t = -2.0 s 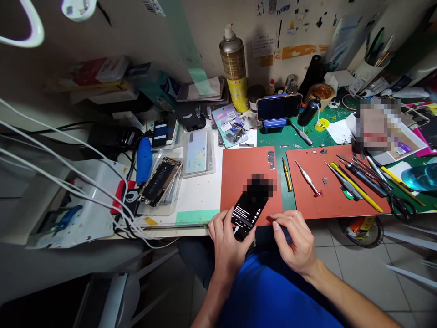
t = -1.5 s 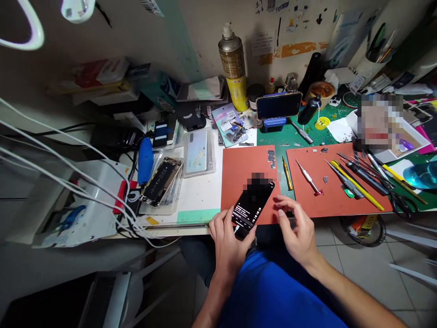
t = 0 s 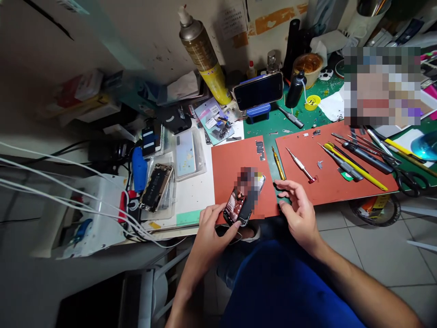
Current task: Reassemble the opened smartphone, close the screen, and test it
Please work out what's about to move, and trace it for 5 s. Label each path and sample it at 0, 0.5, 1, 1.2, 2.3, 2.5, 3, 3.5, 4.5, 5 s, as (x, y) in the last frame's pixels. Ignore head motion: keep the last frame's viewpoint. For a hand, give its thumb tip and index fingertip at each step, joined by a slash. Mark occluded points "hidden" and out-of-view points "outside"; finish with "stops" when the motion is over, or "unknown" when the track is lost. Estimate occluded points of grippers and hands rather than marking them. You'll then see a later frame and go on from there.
left hand: (236, 221)/(231, 205) (245, 222)/(229, 205) (259, 206)/(233, 187) (259, 200)/(237, 179) (254, 201)/(234, 176) (254, 201)/(234, 176) (252, 210)/(225, 184) (246, 224)/(220, 207) (247, 222)/(220, 205) (247, 220)/(221, 204)
right hand: (282, 201)/(279, 184) (273, 208)/(265, 197) (273, 195)/(267, 176) (273, 195)/(266, 175) (271, 196)/(266, 175) (271, 196)/(266, 175) (272, 196)/(267, 178) (253, 247)/(242, 240) (262, 234)/(254, 233) (261, 230)/(257, 231)

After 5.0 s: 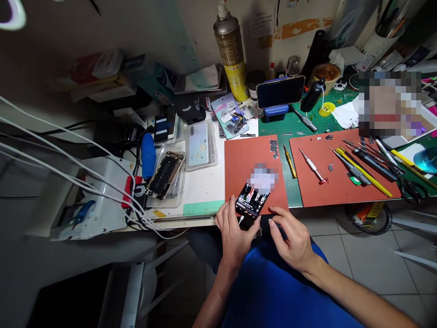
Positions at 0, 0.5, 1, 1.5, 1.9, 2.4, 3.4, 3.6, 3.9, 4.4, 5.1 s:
black smartphone: (254, 197) (254, 197) (255, 196) (258, 195) (257, 201) (253, 204) (250, 218) (248, 218) stops
left hand: (256, 214)/(233, 196) (257, 214)/(233, 196) (257, 214)/(233, 195) (265, 216)/(250, 200) (267, 225)/(249, 205) (264, 228)/(241, 208) (215, 205)/(234, 183) (219, 209)/(233, 187) (221, 212)/(232, 189) (218, 216)/(226, 189) (221, 214)/(228, 186)
right hand: (273, 223)/(269, 224) (272, 224)/(267, 222) (273, 226)/(269, 223) (272, 201)/(261, 194) (271, 208)/(261, 200) (270, 213)/(259, 202) (269, 241)/(270, 211) (264, 251)/(274, 215) (261, 249)/(269, 215) (261, 245)/(270, 216) (259, 245)/(268, 218)

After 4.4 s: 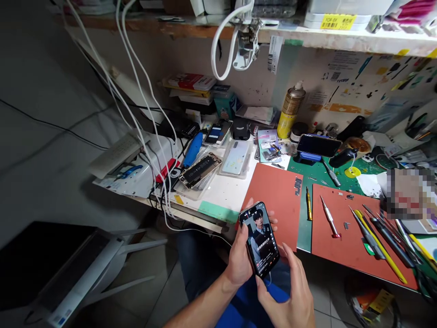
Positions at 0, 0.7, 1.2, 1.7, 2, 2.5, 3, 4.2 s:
black smartphone: (259, 239) (261, 238) (260, 236) (261, 229) (262, 226) stops
left hand: (244, 222)/(250, 202) (246, 221)/(253, 201) (245, 219)/(253, 199) (251, 207)/(255, 195) (253, 204)/(257, 194) (242, 199)/(257, 189) (243, 199)/(256, 188) (245, 200)/(257, 188)
right hand: (264, 271)/(283, 244) (263, 270)/(282, 245) (263, 269)/(278, 245) (263, 265)/(277, 236) (264, 262)/(277, 234) (260, 264)/(280, 237) (264, 262)/(282, 238) (265, 260)/(284, 242)

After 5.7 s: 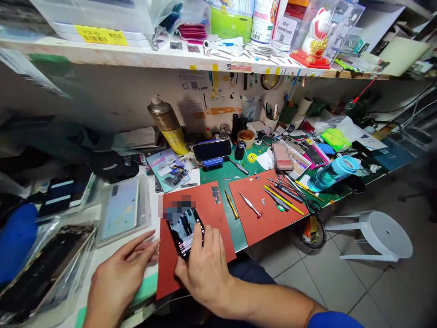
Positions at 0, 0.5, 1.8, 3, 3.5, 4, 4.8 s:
black smartphone: (184, 228) (177, 233) (178, 253) (175, 253) (182, 243) (172, 242) (167, 252)
left hand: (160, 240)/(155, 235) (183, 243)/(165, 232) (184, 280)/(164, 251) (176, 286)/(155, 250) (157, 271)/(150, 245) (152, 271)/(153, 241) (174, 281)/(160, 245)
right hand: (183, 259)/(195, 226) (190, 268)/(197, 236) (206, 224)/(184, 225) (211, 227)/(186, 217) (225, 266)/(219, 267) (185, 291)/(191, 281) (206, 277)/(198, 272)

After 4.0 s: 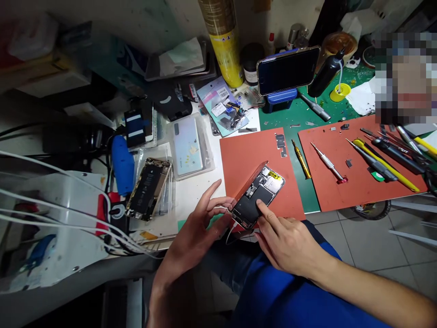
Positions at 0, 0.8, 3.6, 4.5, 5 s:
black smartphone: (257, 195) (252, 203) (253, 189) stops
left hand: (229, 212)/(221, 182) (246, 222)/(229, 188) unknown
right hand: (258, 234)/(259, 224) (279, 229)/(272, 224) unknown

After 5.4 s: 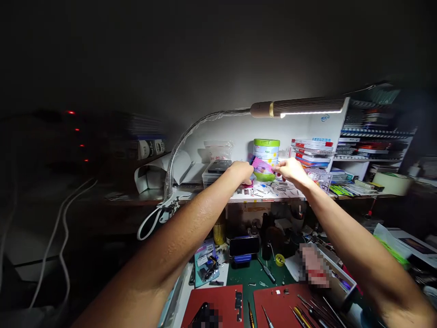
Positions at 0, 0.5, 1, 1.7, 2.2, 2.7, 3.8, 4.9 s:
pink adhesive strip sheet: (262, 166) (282, 214) outside outside outside outside outside outside
left hand: (254, 181)/(252, 175) (257, 184)/(256, 181) outside outside outside outside outside outside
right hand: (272, 167)/(275, 174) (305, 236)/(298, 240) outside outside outside outside outside outside

